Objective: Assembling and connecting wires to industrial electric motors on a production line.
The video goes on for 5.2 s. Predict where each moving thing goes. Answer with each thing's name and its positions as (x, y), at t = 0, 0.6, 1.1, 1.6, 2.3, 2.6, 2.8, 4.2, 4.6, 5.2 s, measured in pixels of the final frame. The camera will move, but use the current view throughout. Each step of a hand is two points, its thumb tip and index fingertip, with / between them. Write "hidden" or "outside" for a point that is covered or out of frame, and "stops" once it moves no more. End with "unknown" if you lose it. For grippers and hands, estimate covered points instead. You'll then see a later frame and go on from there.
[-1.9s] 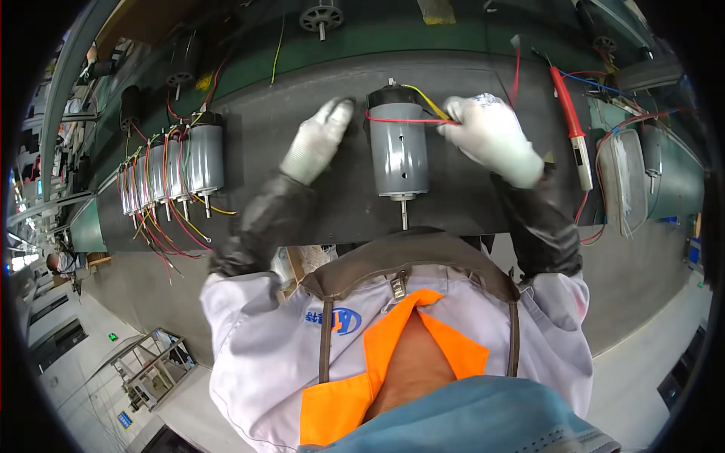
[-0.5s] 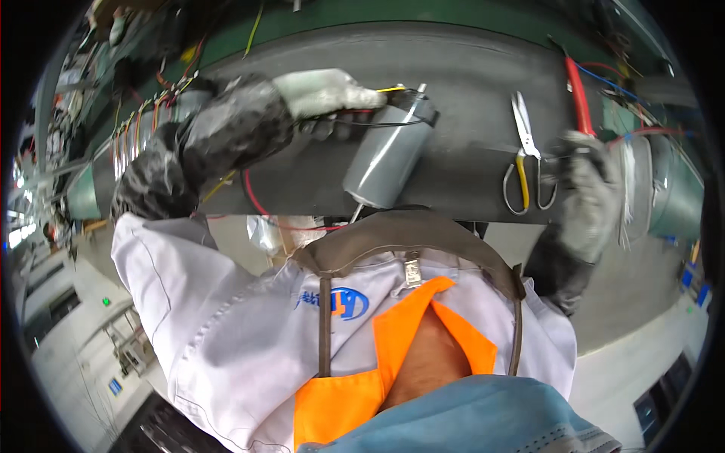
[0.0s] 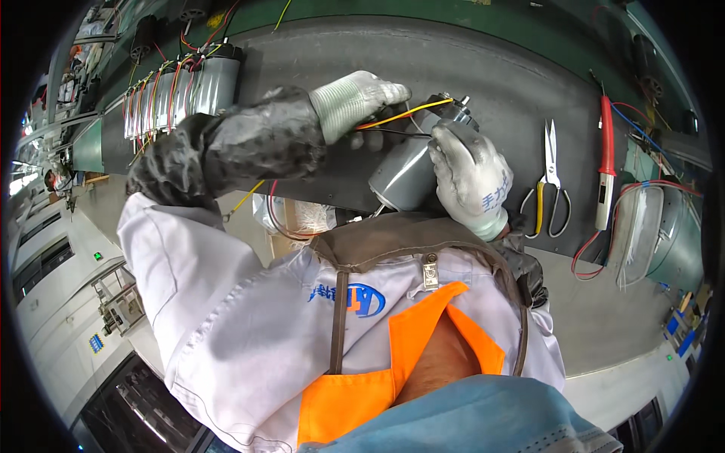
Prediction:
grey electric motor with wires: (419, 159) (430, 163) (441, 170) (451, 174) (438, 182) (446, 183) (450, 185) (442, 160) outside outside
blue test lead with clip: (637, 127) (637, 127) (637, 127) (637, 127) (637, 127) (637, 127) (637, 127) (637, 127) (637, 127) (581, 181)
white zip tie: (412, 120) (462, 105) (482, 119) (505, 127) (502, 174) (506, 140) (539, 128) hidden hidden hidden
left hand: (418, 91)/(406, 122) (450, 112)/(448, 108) (470, 122)/(472, 115) (464, 132)/(471, 111) (453, 149)/(469, 142) (450, 153)/(461, 140) (484, 146)/(492, 128) (427, 163)/(428, 117) outside (464, 94)/(476, 107)
right hand: (437, 148)/(434, 131) (482, 111)/(486, 79) (484, 123)/(477, 97) (520, 124)/(515, 120) (533, 148)/(513, 149) (535, 103)/(519, 88) (559, 185)/(572, 162) (457, 160)/(457, 158) (541, 100)/(546, 78) (487, 150)/(483, 130)

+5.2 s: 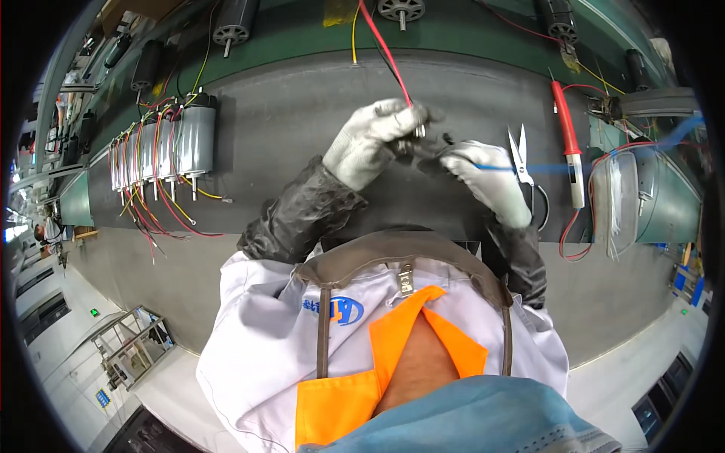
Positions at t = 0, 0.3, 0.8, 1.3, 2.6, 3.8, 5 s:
grey electric motor with wires: (557, 17) (557, 17) (557, 17) (557, 17) (557, 17) (506, 21) (402, 151)
blue test lead with clip: (544, 169) (558, 216) (557, 216) (545, 174) (564, 167) (606, 119) (606, 119)
left hand: (420, 114)/(434, 124) (432, 96)/(451, 103) (439, 96)/(460, 110) (423, 101)/(443, 108) (411, 97)/(430, 110) (435, 96)/(444, 70) (394, 130)/(372, 134)
right hand: (451, 162)/(445, 144) (459, 159)/(467, 113) (457, 152)/(471, 106) (496, 147)/(506, 103) (540, 171)/(560, 133) (500, 48)/(517, 31) (330, 240)/(314, 221)

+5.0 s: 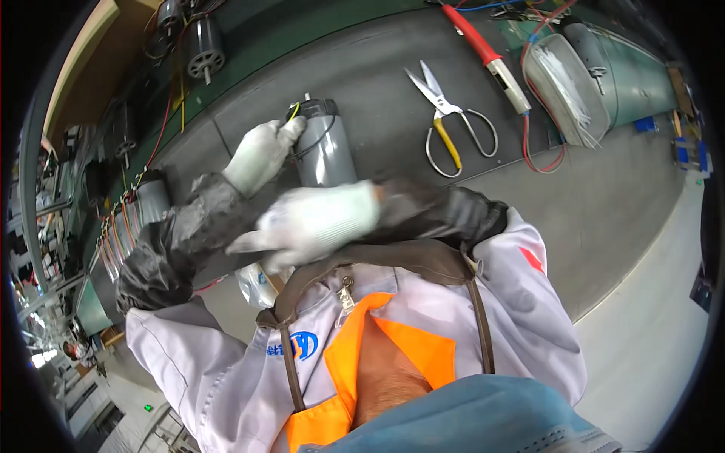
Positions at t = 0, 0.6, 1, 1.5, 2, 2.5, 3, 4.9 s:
grey electric motor with wires: (323, 145) (332, 169) (329, 163) (319, 171) (312, 170) (315, 169) (314, 168) hidden
white zip tie: hidden hidden hidden (499, 96) (300, 161) (294, 147) (316, 108) hidden
left hand: (304, 129)/(293, 142) (322, 137)/(312, 126) (325, 144)/(301, 143) (304, 154)/(294, 171) (294, 132)/(294, 165) (290, 142)/(286, 161) (310, 124)/(312, 120) (340, 160)/(340, 139)
right hand: (271, 252)/(252, 239) (541, 65)/(546, 60) (580, 65)/(582, 56) (545, 75)/(541, 54) (340, 173)/(329, 165) (339, 182)/(320, 177) (339, 111)/(324, 91) (347, 72)/(330, 80)

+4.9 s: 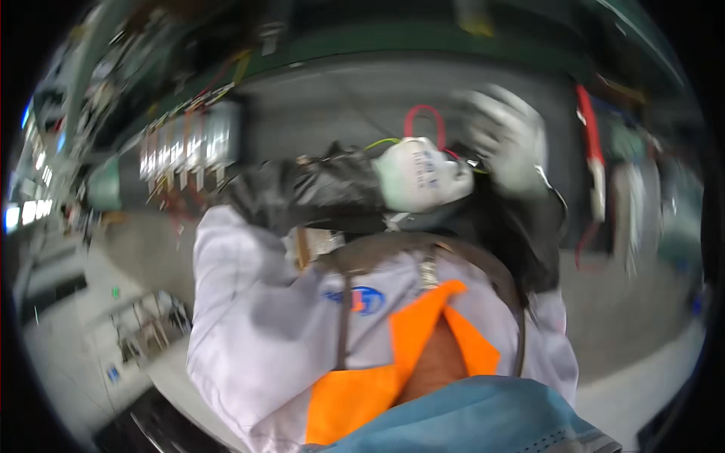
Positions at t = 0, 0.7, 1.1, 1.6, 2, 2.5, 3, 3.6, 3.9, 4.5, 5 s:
grey electric motor with wires: hidden (442, 200) (441, 195) (445, 193) (477, 70) outside stops
scissors with yellow handle: hidden (536, 228) (507, 207) (542, 191) (551, 183) stops
blue test lead with clip: (631, 139) (631, 139) (631, 139) (631, 139) (631, 139) (654, 150) (593, 246) (583, 253) (588, 249) (581, 248) (557, 145)
white zip tie: hidden (507, 119) (493, 125) (366, 211) (392, 205) (420, 199) (444, 194) stops
left hand: (449, 180)/(460, 163) (508, 138)/(504, 146) (499, 99)/(509, 115) (420, 183)/(448, 142) (464, 79)/(455, 54) (424, 99)/(434, 99) (477, 106)/(491, 114) (490, 108)/(505, 118) (485, 108)/(503, 115) (486, 110)/(506, 118) (448, 92)/(470, 97)
right hand: (503, 117)/(485, 113) (528, 258)/(551, 233) (500, 232)/(519, 197) (524, 216)/(538, 200) (484, 87)/(486, 81) (642, 161)/(643, 148) (493, 182)/(494, 152) (504, 153)/(527, 109) (506, 158)/(527, 114) (501, 159)/(520, 115) (572, 179)/(588, 147)

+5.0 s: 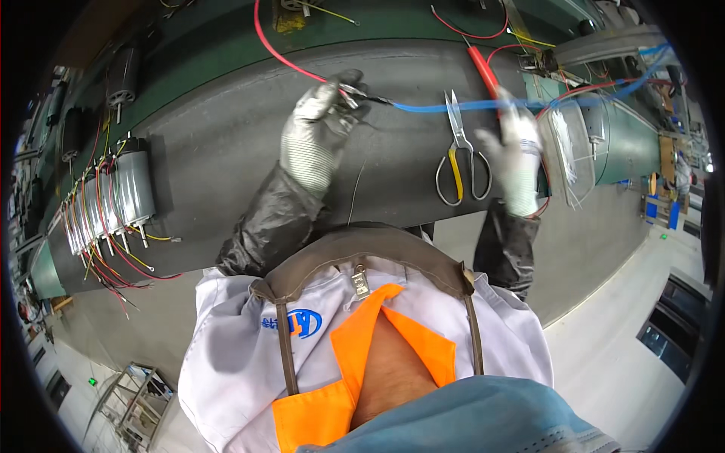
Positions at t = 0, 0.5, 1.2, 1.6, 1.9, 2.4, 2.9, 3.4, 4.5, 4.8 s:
grey electric motor with wires: outside outside outside outside outside outside (287, 166) (320, 158) (338, 186) (338, 190)
red and white test probe: (492, 85) (396, 39) (502, 92) (509, 87) (509, 93) (511, 102) stops
blue test lead with clip: (464, 106) (464, 117) (486, 120) (540, 90) stops
left hand: (335, 84)/(359, 82) (302, 93)/(325, 79) (322, 83)/(346, 85) (185, 74)/(170, 75) (283, 58)/(284, 31) (388, 13)/outside (288, 124)/(280, 93) (299, 106)/(286, 143) (315, 154)/(302, 151) (310, 155)/(291, 169)
right hand: (486, 130)/(495, 95) (437, 55)/(428, 34) (498, 128)/(508, 100) (488, 117)/(475, 106) (463, 30)/(472, 5) (419, 25)/(439, 0) (328, 118)/(291, 99) (250, 292)/(243, 276) (554, 126)/(558, 125) (579, 129)/(576, 123)

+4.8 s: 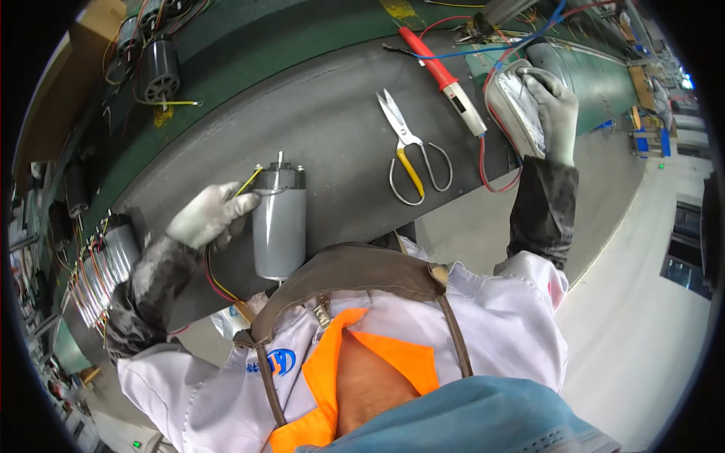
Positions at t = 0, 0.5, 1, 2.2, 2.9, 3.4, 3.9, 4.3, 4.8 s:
grey electric motor with wires: (280, 223) (272, 226) (269, 228) (309, 223) (306, 232) (306, 226) (305, 226) (304, 227) (301, 219)
scissors with yellow handle: (406, 137) (406, 137) (406, 137) (406, 137) (406, 137) (405, 129) (435, 158) (365, 181) (396, 148)
white zip tie: hidden (291, 182) (253, 159) (340, 149) (336, 188) (339, 116) (306, 133) (307, 131) (280, 130)
left hand: (259, 194)/(250, 211) (254, 190)/(250, 217) (248, 175)/(257, 182) (301, 181)/(297, 160) (299, 198)/(302, 184) (305, 184)/(301, 161) (287, 110)/(312, 120) (280, 106)/(305, 115) (306, 234)/(285, 192)
right hand: (527, 80)/(523, 75) (302, 180)/(294, 173) (277, 184)/(263, 169) (349, 136)/(343, 136) (339, 156)/(334, 169) (398, 137)/(398, 102) (433, 201)/(439, 161) (383, 212)/(374, 161) (341, 207)/(347, 204)

